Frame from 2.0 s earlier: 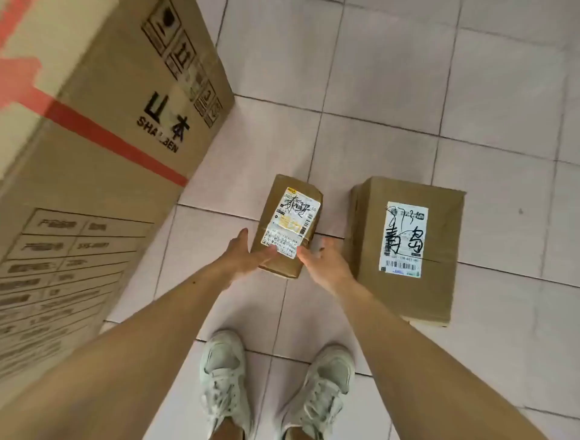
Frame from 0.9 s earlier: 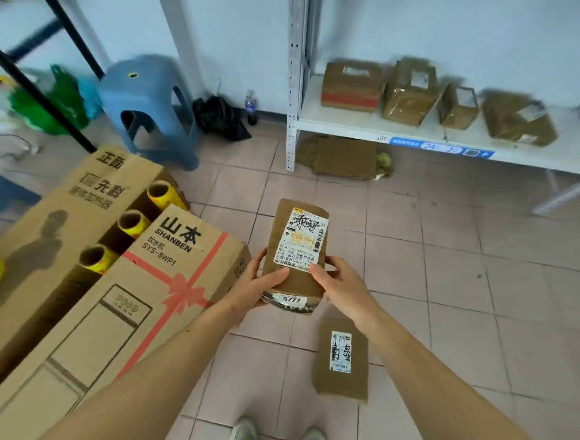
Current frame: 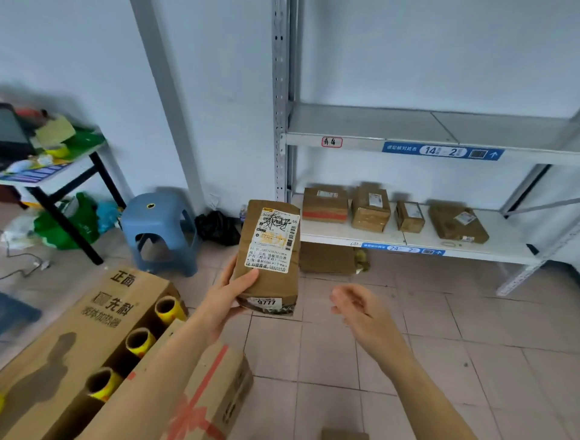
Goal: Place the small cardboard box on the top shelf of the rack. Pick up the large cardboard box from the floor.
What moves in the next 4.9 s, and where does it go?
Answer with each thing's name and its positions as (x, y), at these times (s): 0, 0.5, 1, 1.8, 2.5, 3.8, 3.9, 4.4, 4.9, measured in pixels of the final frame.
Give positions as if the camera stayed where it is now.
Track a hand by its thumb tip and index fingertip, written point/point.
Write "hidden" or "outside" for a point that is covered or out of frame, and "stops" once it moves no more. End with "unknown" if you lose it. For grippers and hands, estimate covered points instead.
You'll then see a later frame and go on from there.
small cardboard box with yellow and white label: (268, 256) (300, 135) (309, 47) outside outside outside outside hidden hidden
left hand: (263, 271)/(248, 253) (291, 142)/(287, 135) (302, 53)/(298, 48) outside outside outside outside (424, 44)/(426, 39) (424, 185)/(430, 181)
right hand: (335, 290)/(328, 293) (351, 211)/(347, 212) (354, 87)/(351, 89) outside outside outside outside (454, 35)/(464, 23) (448, 203)/(459, 199)

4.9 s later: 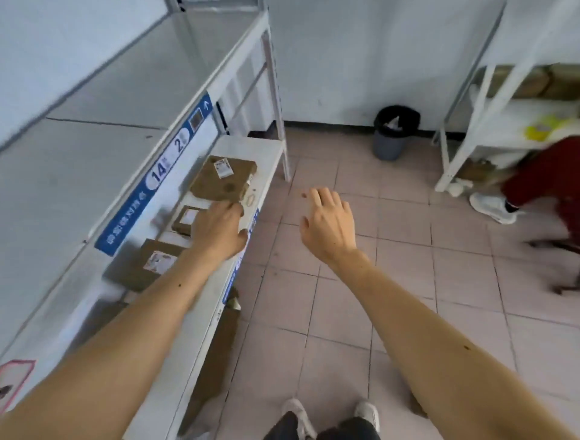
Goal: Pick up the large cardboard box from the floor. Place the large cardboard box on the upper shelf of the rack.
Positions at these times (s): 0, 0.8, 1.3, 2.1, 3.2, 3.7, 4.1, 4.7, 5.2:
large cardboard box with handwritten white label: hidden (464, 396) (464, 396) (456, 399) (509, 404) outside outside outside outside
left hand: (246, 226)/(238, 212) (424, 355)/(412, 347) (464, 373)/(452, 372) (497, 415)/(473, 424) outside outside unknown
right hand: (310, 216)/(307, 199) (512, 360)/(501, 341) (485, 348)/(479, 332) (477, 392)/(462, 372) (570, 388)/(517, 360) outside outside (89, 359)/(109, 320) outside

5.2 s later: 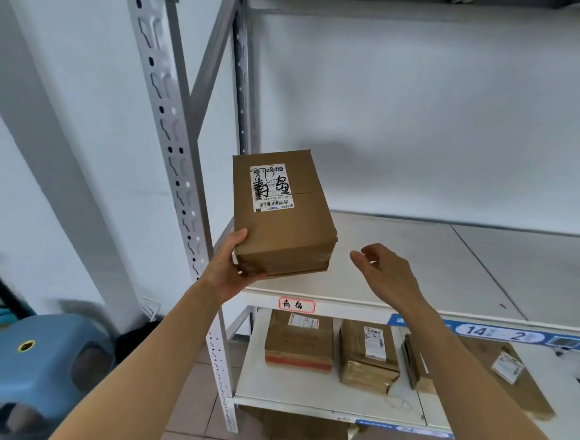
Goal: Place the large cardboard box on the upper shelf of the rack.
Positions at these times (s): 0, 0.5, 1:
large cardboard box with handwritten white label: (283, 213) (296, 211) (292, 216)
left hand: (250, 233)/(255, 235) (271, 211)/(270, 224) (267, 214)/(268, 231)
right hand: (352, 251)/(361, 250) (318, 236)/(335, 220) (311, 234)/(324, 223)

